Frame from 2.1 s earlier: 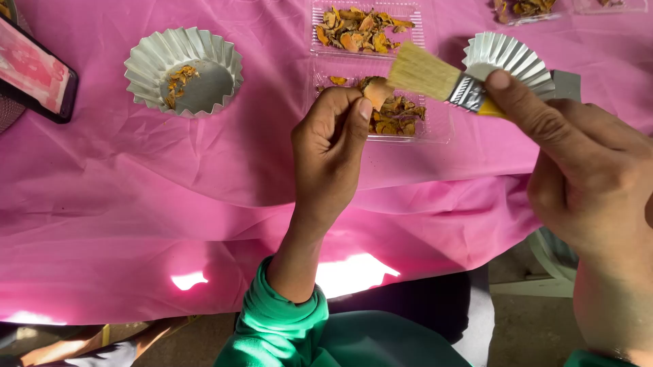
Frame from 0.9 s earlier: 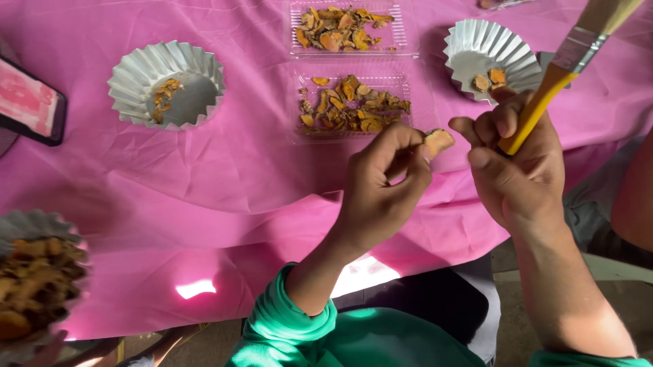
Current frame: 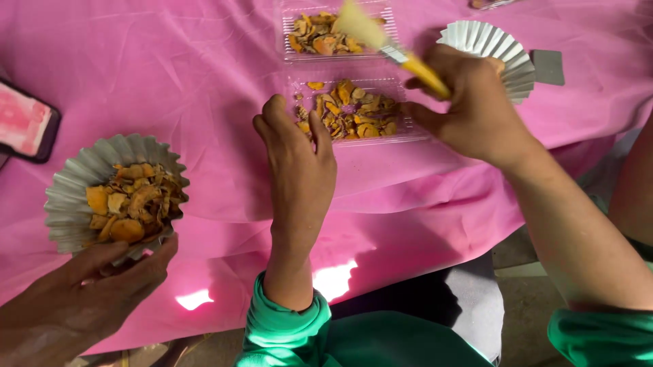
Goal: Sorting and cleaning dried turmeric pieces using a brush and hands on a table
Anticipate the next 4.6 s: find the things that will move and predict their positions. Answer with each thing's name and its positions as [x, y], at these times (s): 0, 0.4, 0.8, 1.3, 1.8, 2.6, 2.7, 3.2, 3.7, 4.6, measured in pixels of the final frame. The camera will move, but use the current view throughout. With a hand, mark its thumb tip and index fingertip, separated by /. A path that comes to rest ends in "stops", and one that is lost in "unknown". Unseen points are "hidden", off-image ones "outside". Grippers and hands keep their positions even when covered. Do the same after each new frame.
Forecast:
yellow-handled paintbrush: [404, 60] [382, 63] [419, 37] [404, 44] [463, 94] [424, 138] [440, 132] [412, 163] [451, 93] [385, 93]
small turmeric chip: hidden hidden hidden [376, 120] [357, 108] [353, 104] [353, 104] [350, 103] [394, 122] [380, 118]
left hand: [313, 118]/[289, 97] [314, 119]/[285, 95] [366, 126]/[366, 113] [370, 131]/[372, 135] [356, 120]/[355, 134] [352, 118]/[352, 120] [352, 118]/[352, 123] [344, 114]/[351, 122] [389, 132]/[394, 130] [376, 133]/[381, 134]
right hand: [405, 104]/[423, 100] [408, 107]/[418, 102] [403, 123]/[434, 96] [390, 131]/[439, 104] [481, 121]/[472, 87] [461, 159]/[425, 128] [468, 151]/[441, 121] [438, 194]/[412, 148] [448, 123]/[435, 105] [380, 127]/[378, 115]

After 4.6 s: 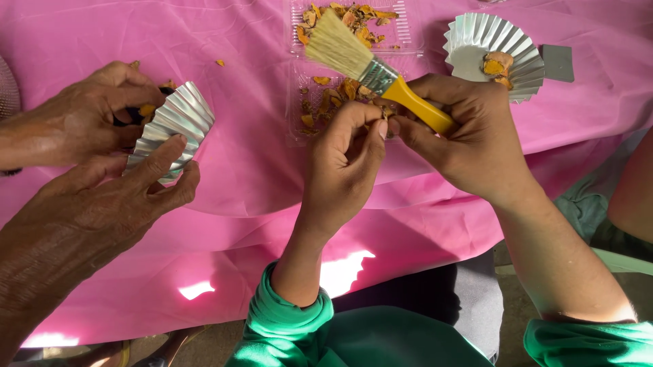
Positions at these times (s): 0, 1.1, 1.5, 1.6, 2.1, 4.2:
yellow-handled paintbrush: [393, 87] [452, 112] [429, 144] [435, 148] [439, 102] [521, 60]
small turmeric chip: [387, 112] [363, 98] [365, 102] [367, 103] [413, 124] hidden
left hand: [382, 127]/[388, 129] [354, 112]/[360, 125] [358, 114]/[361, 124] [358, 115]/[360, 118] [403, 137]/[406, 137] [84, 206]/[84, 204]
right hand: [387, 122]/[385, 109] [459, 143]/[455, 104] [445, 175]/[429, 136] [455, 179]/[433, 136] [416, 140]/[419, 128] [536, 77]/[530, 62]

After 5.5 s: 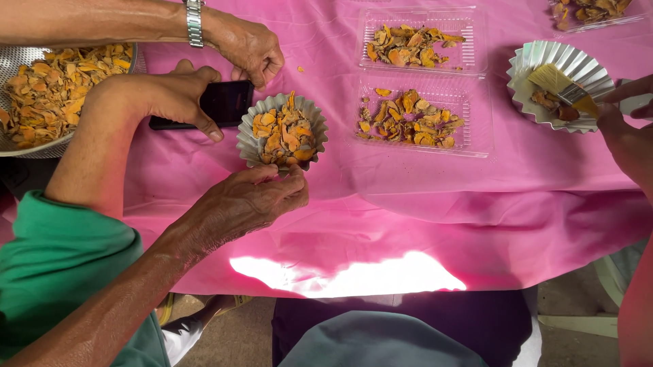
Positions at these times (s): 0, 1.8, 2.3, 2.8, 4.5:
phone with a pink banknote in its case: [209, 105] [193, 99] [200, 70] [173, 84] [94, 79]
left hand: [218, 137]/[214, 95] [205, 115]/[214, 71] [171, 112]/[193, 69] [166, 117]/[194, 60] [132, 158]/[114, 141]
right hand: [606, 101]/[608, 106] [612, 143]/[625, 125] [563, 157]/[569, 140] [194, 120]/[202, 30] [67, 73]/[55, 39]

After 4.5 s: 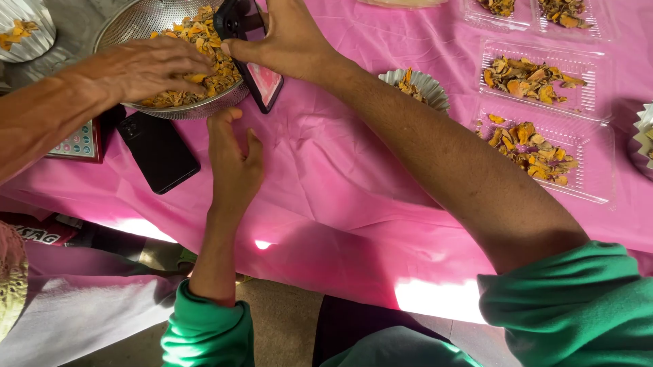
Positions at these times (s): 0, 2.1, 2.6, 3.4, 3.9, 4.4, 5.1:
yellow-handled paintbrush: outside outside outside outside outside outside [634, 143]
phone with a pink banknote in its case: [250, 56] [331, 30] stops
flat orange turmeric slice: hidden hidden hidden hidden hidden [549, 105] [563, 103]
left hand: [248, 133]/[239, 114] [372, 269]/[377, 254] [375, 270]/[382, 257] [504, 146]/[518, 138] [496, 127]/[520, 122] [528, 104]/[531, 99] [549, 103]/[544, 112]

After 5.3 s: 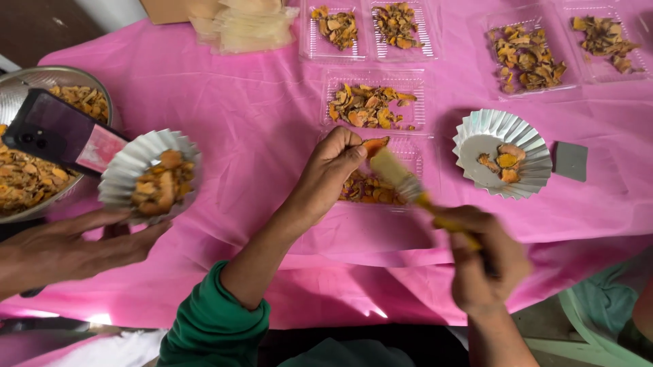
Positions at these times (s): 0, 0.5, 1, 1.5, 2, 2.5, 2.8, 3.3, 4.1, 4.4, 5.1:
yellow-handled paintbrush: [420, 199] [428, 185] [451, 184] [406, 206] [411, 199] [446, 176] [415, 145] [396, 166] [402, 154] [395, 155] [450, 201]
flat orange turmeric slice: [374, 145] [385, 150] [392, 152] [405, 150] [406, 153] [398, 152] [433, 188] [427, 199] [412, 190] [407, 184] [391, 169]
left hand: [362, 149]/[360, 158] [375, 150]/[368, 160] [374, 154]/[370, 163] [383, 152]/[381, 161] [381, 158]/[376, 161] [371, 155]/[371, 161] [391, 184]/[395, 195] [385, 193]/[395, 205] [393, 196]/[401, 196] [391, 186]/[394, 195] [369, 174]/[372, 182]
right hand: [453, 233]/[442, 219] [464, 229]/[454, 216] [480, 231]/[464, 219] [452, 236]/[436, 231] [461, 239]/[445, 232] [494, 219]/[468, 208] [459, 166]/[431, 173] [411, 187]/[420, 199] [410, 178]/[431, 186] [408, 178]/[430, 186] [490, 239]/[474, 223]

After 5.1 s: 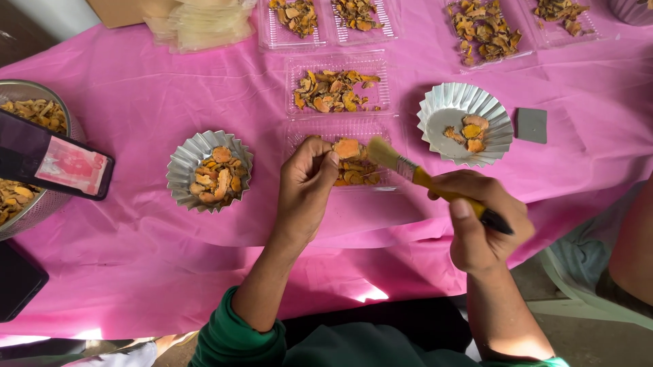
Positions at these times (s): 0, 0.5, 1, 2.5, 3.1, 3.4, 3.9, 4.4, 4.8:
yellow-handled paintbrush: [417, 174] [391, 179] [424, 165] [546, 111] [537, 113] [483, 131] [477, 136] [458, 136] [391, 136]
flat orange turmeric slice: [347, 148] [342, 149] [347, 147] [474, 143] stops
yellow turmeric piece: hidden hidden hidden hidden hidden hidden hidden [360, 153] [357, 168]
left hand: [332, 157]/[335, 164] [334, 156]/[337, 164] [334, 156]/[337, 165] [311, 170]/[313, 163] [360, 207]/[347, 202] [361, 189]/[362, 177] [353, 188]/[348, 193] [356, 162]/[347, 173] [352, 164]/[358, 177]
right hand: [448, 204]/[434, 191] [428, 209]/[416, 199] [447, 196]/[434, 177] [504, 114]/[519, 115] [514, 134]/[516, 141] [459, 161]/[463, 164] [455, 161]/[457, 167] [421, 173]/[434, 170] [352, 180]/[381, 164]

